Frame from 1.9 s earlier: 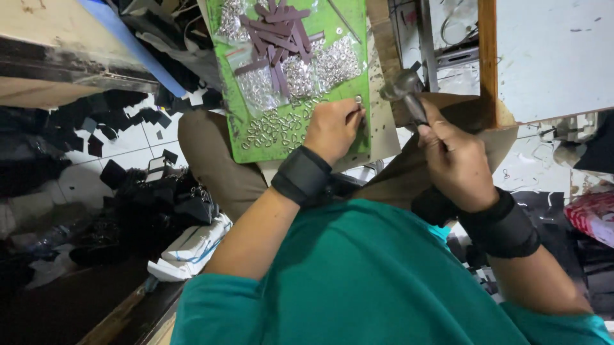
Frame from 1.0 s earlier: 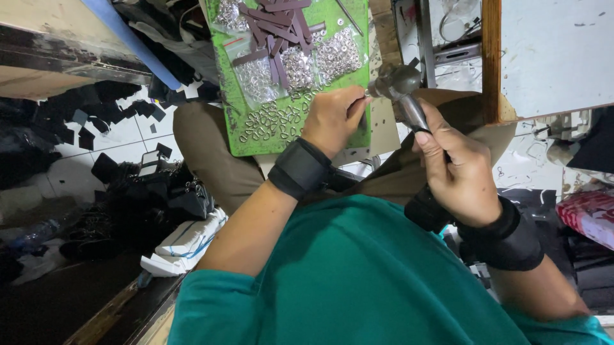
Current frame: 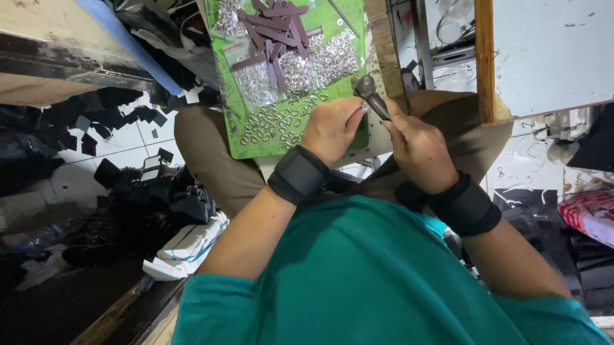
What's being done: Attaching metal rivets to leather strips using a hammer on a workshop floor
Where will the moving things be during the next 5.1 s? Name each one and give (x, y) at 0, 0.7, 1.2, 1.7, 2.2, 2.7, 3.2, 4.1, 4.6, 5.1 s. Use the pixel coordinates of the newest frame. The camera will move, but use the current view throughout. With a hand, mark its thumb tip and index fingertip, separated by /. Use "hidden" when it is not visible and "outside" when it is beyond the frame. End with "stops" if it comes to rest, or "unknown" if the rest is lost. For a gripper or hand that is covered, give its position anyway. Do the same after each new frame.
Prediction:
ball-peen hammer: (378, 105) (407, 127) (393, 137) (397, 133) (399, 133) (397, 134) (394, 137) (382, 118) (412, 115) (564, 51)
small metal punch: (365, 107) (341, 119) (344, 112) (352, 113) (356, 115) (360, 119) (361, 125) (365, 123) (342, 82) (361, 60)
brown leather strip: (356, 107) (356, 107) (356, 107) (356, 107) (356, 107) (356, 107) (356, 107) (356, 107) (356, 107) (465, 21)
left hand: (363, 111)/(363, 111) (349, 125)/(348, 125) (354, 118)/(347, 119) (360, 118)/(357, 117) (360, 120)/(359, 120) (362, 124)/(357, 126) (359, 127)/(363, 124) (364, 127)/(360, 131) (346, 88)/(348, 91) (363, 91)/(356, 78)
right hand: (383, 121)/(380, 99) (416, 152)/(415, 124) (404, 159)/(401, 131) (411, 158)/(408, 129) (414, 156)/(408, 128) (415, 157)/(410, 130) (414, 163)/(411, 131) (386, 134)/(383, 113) (421, 142)/(416, 137) (561, 90)/(574, 47)

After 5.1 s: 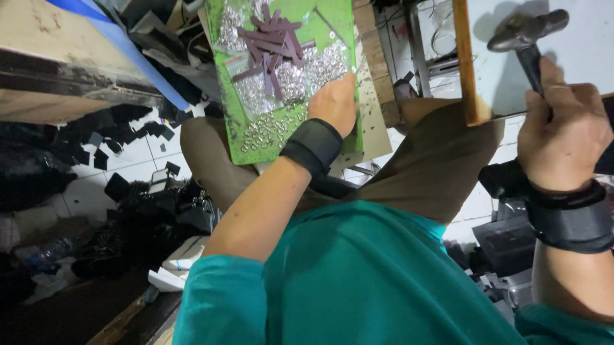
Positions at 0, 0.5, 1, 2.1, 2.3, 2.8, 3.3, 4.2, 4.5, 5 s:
ball-peen hammer: (531, 65) (567, 34) (568, 45) (539, 74) stops
small metal punch: (352, 72) (394, 56) outside hidden hidden (284, 47) (277, 71) (263, 117) (233, 152) hidden
brown leather strip: (407, 60) outside outside hidden hidden hidden hidden hidden hidden hidden
brown leather strip: hidden hidden hidden hidden hidden hidden hidden (348, 142) (291, 169) (278, 158)
pile of loose metal rings: (269, 130) (269, 130) (269, 130) (269, 130) (269, 130) (269, 130) (269, 130) (269, 130) (269, 130) (242, 144)
left hand: (355, 100)/(348, 88) (396, 76)/(391, 68) outside (271, 49)/(275, 40) (277, 46)/(273, 56) (279, 52)/(280, 51) (290, 58)/(284, 56) (276, 116)/(273, 118) (245, 162)/(234, 159) (269, 148)/(262, 147)
right hand: (541, 99)/(550, 59) (559, 77)/(569, 37) (553, 93)/(567, 44) (508, 98)/(520, 72) (471, 111)/(488, 84) (434, 114)/(437, 94) (407, 121)/(408, 113) (346, 149)/(346, 146) (298, 173)/(293, 168) (282, 166)/(280, 163)

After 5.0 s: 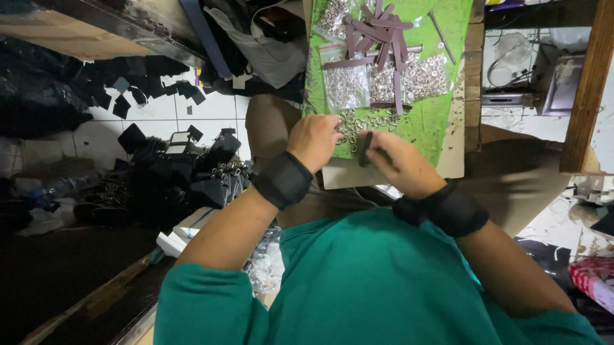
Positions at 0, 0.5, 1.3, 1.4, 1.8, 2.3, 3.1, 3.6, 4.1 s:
small metal punch: hidden hidden hidden hidden hidden (442, 98) (458, 98) (468, 96) (477, 98)
brown leather strip: (366, 149) (354, 143) (432, 121) (448, 122) (467, 136) (450, 141) (453, 134) stops
pile of loose metal rings: (360, 127) (362, 120) (377, 115) (383, 114) (412, 111) stops
left hand: (340, 136)/(333, 133) (337, 138)/(328, 114) (352, 130)/(336, 116) (358, 123)/(341, 112) (397, 102)/(383, 108) (446, 112)/(446, 109) (467, 103)/(464, 103) (476, 101)/(473, 100) (476, 103)/(477, 103)
right hand: (367, 158)/(366, 154) (357, 152)/(360, 148) (432, 132)/(437, 128) (439, 132)/(449, 124) (466, 143)/(473, 127) (454, 148)/(459, 133) (457, 140)/(457, 125) (456, 134)/(454, 116) (455, 136)/(453, 117)

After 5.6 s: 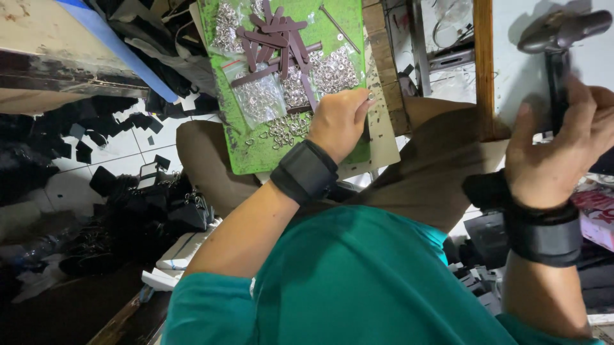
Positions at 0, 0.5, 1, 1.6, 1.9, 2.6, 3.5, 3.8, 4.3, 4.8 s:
ball-peen hammer: (558, 77) (437, 107) (426, 116) (386, 149) (381, 152) (414, 140) (414, 142) (413, 142) (403, 148) (397, 148)
small metal punch: (370, 100) (369, 103) (375, 100) (371, 100) (361, 81) (362, 117) (366, 118) (366, 117) (361, 115) (366, 117)
left hand: (366, 103)/(365, 101) (368, 107)/(362, 112) (376, 106)/(372, 108) (371, 104)/(370, 102) (367, 85)/(366, 88) (367, 120)/(368, 121) stops
right hand: (538, 110)/(564, 78) (445, 144)/(451, 112) (433, 152)/(434, 120) (399, 173)/(394, 156) (404, 181)/(392, 149) (422, 166)/(422, 140) (424, 166)/(422, 140) (423, 166)/(421, 140) (413, 171)/(411, 144) (408, 172)/(405, 144)

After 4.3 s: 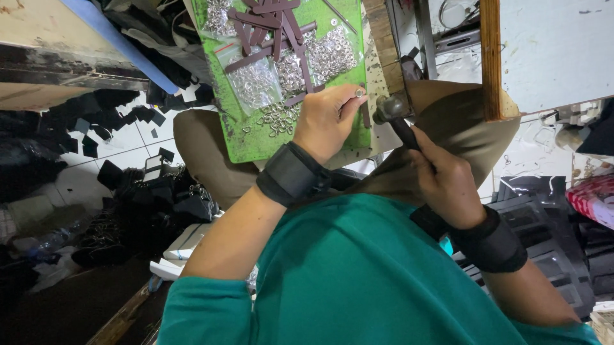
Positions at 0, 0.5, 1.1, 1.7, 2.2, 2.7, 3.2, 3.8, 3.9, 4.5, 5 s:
ball-peen hammer: (403, 129) (396, 130) (405, 126) (415, 118) (397, 115) (414, 104) (412, 114) (414, 116) (412, 115) (383, 102) (421, 100)
small metal punch: (358, 95) (363, 98) (365, 99) (365, 101) (365, 100) (364, 99) (366, 95) (366, 91) (365, 93) (365, 99) (345, 117)
left hand: (362, 98)/(364, 99) (365, 101)/(366, 100) (367, 103)/(368, 100) (365, 104)/(367, 103) (360, 108)/(371, 100) (361, 104)/(358, 108) (366, 97)/(364, 99) (366, 94)/(362, 98) (366, 97)/(362, 99) (364, 103)/(364, 102) (346, 121)/(351, 118)
right hand: (413, 153)/(411, 124) (408, 154)/(405, 125) (414, 151)/(413, 123) (423, 145)/(423, 115) (412, 144)/(408, 110) (426, 136)/(429, 100) (418, 139)/(418, 114) (418, 140)/(418, 116) (418, 140)/(416, 114) (390, 122)/(389, 98) (425, 125)/(425, 98)

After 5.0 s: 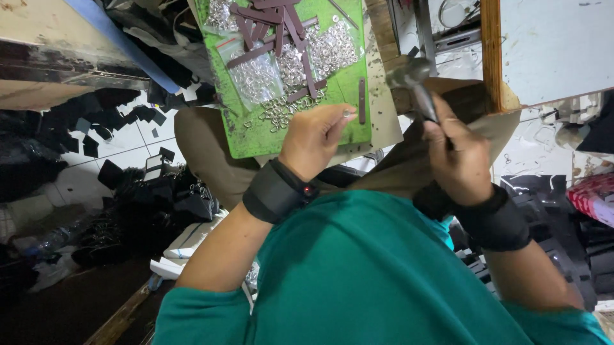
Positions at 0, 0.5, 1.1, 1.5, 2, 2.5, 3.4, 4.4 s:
ball-peen hammer: (423, 98) (425, 116) (412, 116) (412, 117) (413, 122) (397, 134) (374, 112) (584, 24)
small metal punch: (347, 114) (359, 120) (362, 119) (362, 120) (363, 120) (364, 123) (366, 130) hidden
left hand: (349, 118)/(353, 115) (362, 121)/(366, 119) (364, 120)/(367, 117) (363, 121)/(367, 117) (361, 122)/(367, 120) (355, 126)/(374, 112) (360, 132)/(366, 128) (365, 73)/(357, 86)
right hand: (427, 122)/(427, 95) (433, 138)/(431, 113) (421, 140)/(421, 114) (421, 141)/(420, 115) (424, 145)/(420, 116) (423, 168)/(410, 140) (387, 134)/(383, 123) (586, 77)/(600, 35)

